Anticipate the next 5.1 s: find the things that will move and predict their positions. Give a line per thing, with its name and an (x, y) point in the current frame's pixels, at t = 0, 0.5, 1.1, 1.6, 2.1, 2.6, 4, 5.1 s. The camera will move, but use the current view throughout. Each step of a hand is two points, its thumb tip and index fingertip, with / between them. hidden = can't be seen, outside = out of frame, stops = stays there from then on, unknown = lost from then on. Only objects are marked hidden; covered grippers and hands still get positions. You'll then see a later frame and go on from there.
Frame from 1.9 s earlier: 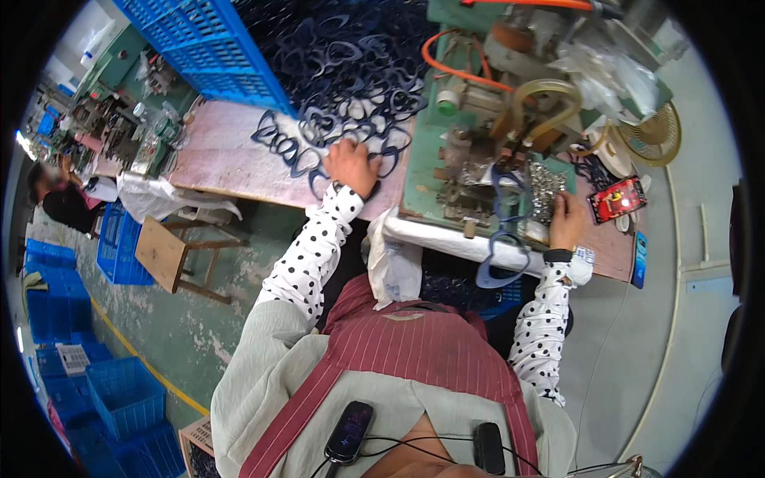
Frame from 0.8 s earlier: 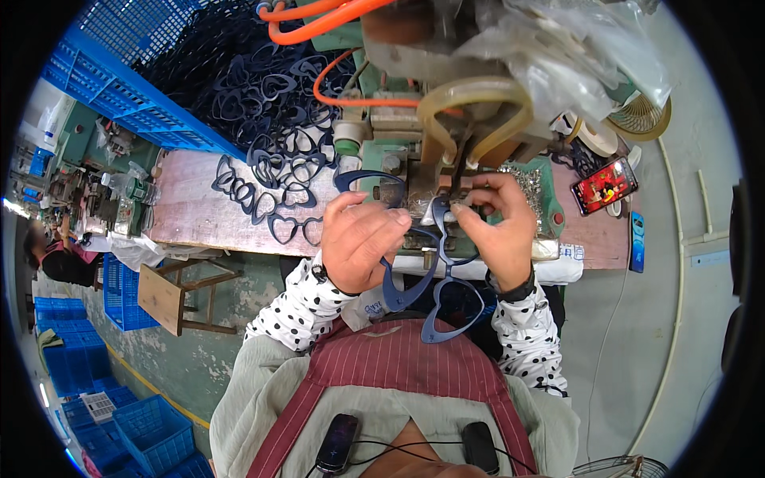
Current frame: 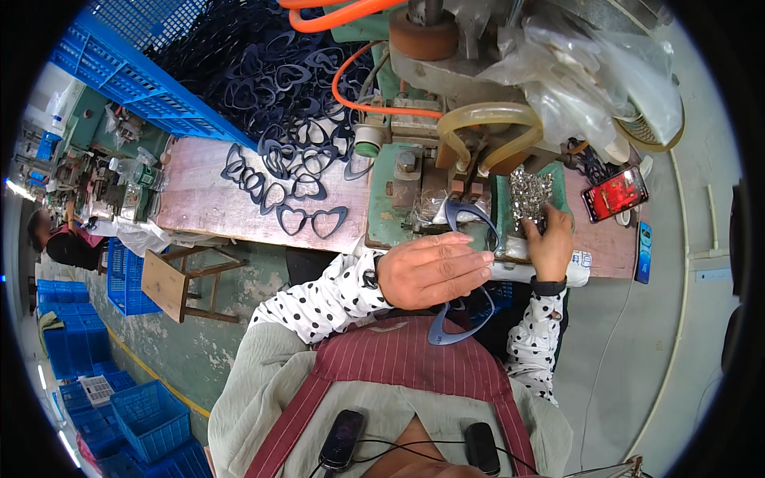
navy heart-shaped glasses frame: hidden hidden (312, 158) (451, 270) (462, 287) (473, 269) (463, 270) hidden
navy heart-shaped glasses frame: hidden hidden hidden hidden hidden hidden (313, 148) (470, 267)
left hand: (468, 289)/(487, 270) (349, 187)/(354, 175) (315, 159)/(312, 150) (462, 280)/(485, 265) (459, 300)/(485, 294) (464, 287)/(492, 282) (314, 151)/(295, 123) (466, 285)/(487, 270)
right hand: (534, 219)/(547, 205) (544, 211)/(547, 206) (535, 209)/(536, 200) (479, 214)/(491, 188) (483, 198)/(508, 169) (538, 221)/(548, 213) (508, 206)/(508, 194) (533, 214)/(545, 200)

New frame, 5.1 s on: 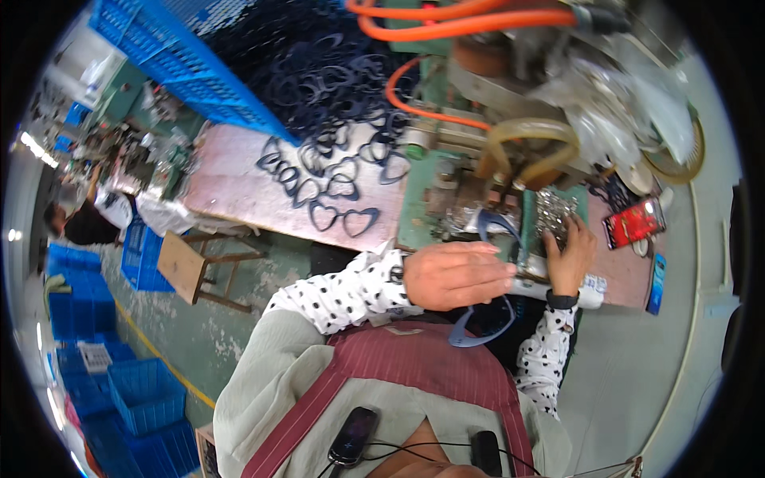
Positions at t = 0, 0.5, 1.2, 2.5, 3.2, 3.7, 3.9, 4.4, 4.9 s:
navy heart-shaped glasses frame: hidden hidden hidden (375, 188) (375, 188) (366, 172) (422, 231) (453, 255) (488, 283)
left hand: (486, 293)/(508, 280) (376, 172)/(382, 159) (336, 148)/(351, 137) (491, 299)/(509, 282) (395, 194)/(396, 182) (378, 173)/(379, 166) (428, 228)/(445, 219) (460, 259)/(472, 250) (486, 293)/(504, 289)
right hand: (554, 234)/(567, 221) (569, 229)/(572, 225) (564, 226)/(567, 222) (567, 230)/(579, 221) (565, 230)/(568, 228) (557, 220)/(559, 214) (541, 215)/(542, 205) (502, 221)/(523, 200) (556, 214)/(579, 195)

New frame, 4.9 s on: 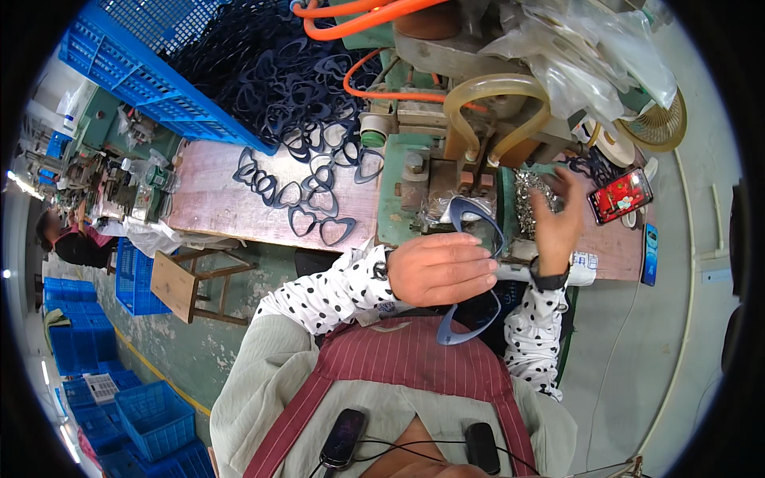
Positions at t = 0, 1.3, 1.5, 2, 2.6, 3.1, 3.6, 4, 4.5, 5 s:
navy heart-shaped glasses frame: hidden hidden hidden (307, 135) (432, 263) (376, 144) (341, 146) (353, 143) (369, 140) (466, 280)
left hand: (468, 282)/(486, 276) (326, 162)/(333, 159) (323, 162)/(328, 160) (313, 139)/(317, 133) (427, 259)/(442, 253) (383, 154)/(388, 141) (360, 153)/(371, 136) (372, 157)/(380, 142) (376, 152)/(381, 138) (464, 289)/(484, 278)
right hand: (535, 193)/(557, 172) (551, 204)/(552, 200) (538, 200)/(539, 192) (485, 209)/(498, 188) (466, 202)/(494, 172) (452, 228)/(458, 211) (505, 196)/(504, 184) (473, 205)/(482, 194) (457, 200)/(480, 193) (503, 189)/(522, 174)

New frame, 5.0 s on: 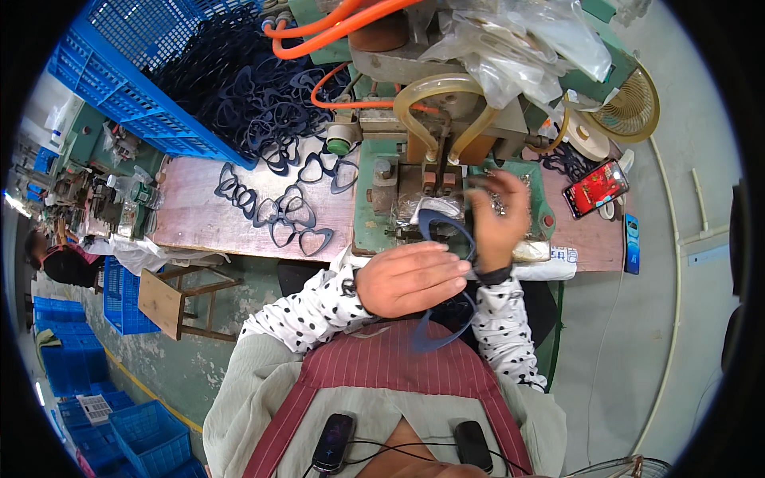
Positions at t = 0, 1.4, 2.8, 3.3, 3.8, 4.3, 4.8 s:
navy heart-shaped glasses frame: (445, 281) (394, 266) hidden hidden hidden hidden hidden
navy heart-shaped glasses frame: (300, 237) hidden (446, 269) stops
left hand: (439, 287)/(457, 274) (319, 219)/(306, 220) (442, 276)/(460, 265) (434, 275)/(448, 267) (305, 190)/(298, 189) (291, 173)/(269, 158) (320, 180)/(320, 168)
right hand: (474, 190)/(492, 174) (525, 205)/(528, 200) (525, 203)/(537, 192) (517, 205)/(520, 203) (520, 208)/(522, 203) (501, 199)/(501, 187) (450, 212)/(462, 187)

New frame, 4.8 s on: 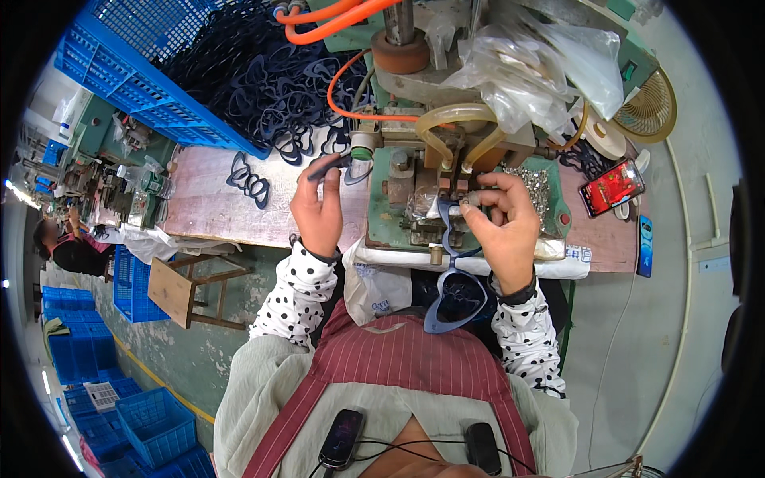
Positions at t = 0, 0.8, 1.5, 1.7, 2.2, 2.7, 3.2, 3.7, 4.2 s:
navy heart-shaped glasses frame: (331, 166) (460, 263) (458, 263) (458, 263) (458, 263) (458, 263) hidden hidden hidden
navy heart-shaped glasses frame: hidden hidden hidden hidden (319, 182) (379, 207) (433, 266) (355, 141) (453, 275)
left hand: (333, 170)/(333, 159) (452, 273)/(472, 262) (367, 165)/(366, 160) (365, 159)/(353, 152) (321, 190)/(310, 166) (375, 200)/(381, 184) (427, 268)/(443, 262) (374, 155)/(380, 137) (450, 278)/(468, 266)
right hand: (467, 206)/(480, 181) (540, 204)/(550, 191) (539, 202)/(540, 198) (538, 201)/(542, 198) (533, 202)/(536, 197) (470, 209)/(475, 192) (450, 194)/(477, 168) (453, 195)/(481, 168) (480, 185)/(505, 160)

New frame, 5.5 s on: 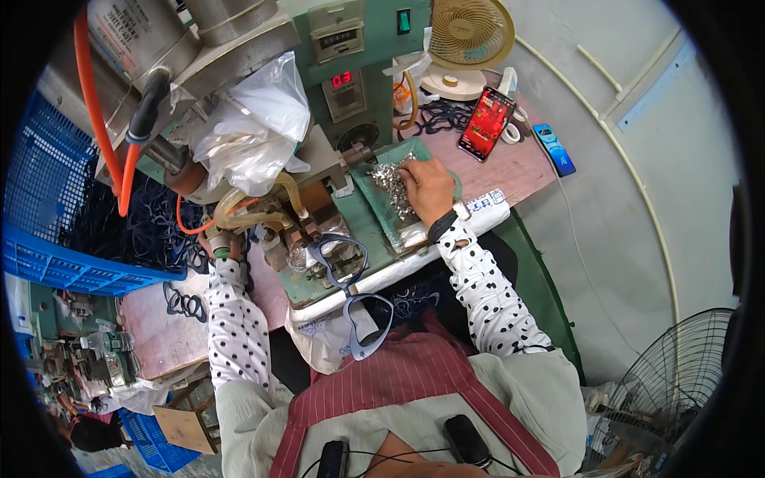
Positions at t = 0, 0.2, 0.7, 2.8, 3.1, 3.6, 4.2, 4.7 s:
navy heart-shaped glasses frame: hidden hidden hidden hidden hidden (166, 220) (162, 229) (166, 243)
left hand: (234, 230)/(224, 215) (244, 256)/(244, 245) (189, 234)/(203, 244) (227, 233)/(222, 240) (192, 254)/(197, 254) (193, 236)/(196, 235) (177, 241)/(174, 235) (171, 240)/(168, 235)
right hand: (403, 171)/(405, 167) (412, 173)/(409, 166) (355, 224)/(350, 211) (422, 188)/(425, 184) (424, 185)/(424, 182) (353, 228)/(349, 215) (333, 219)/(339, 188) (401, 190)/(404, 173)

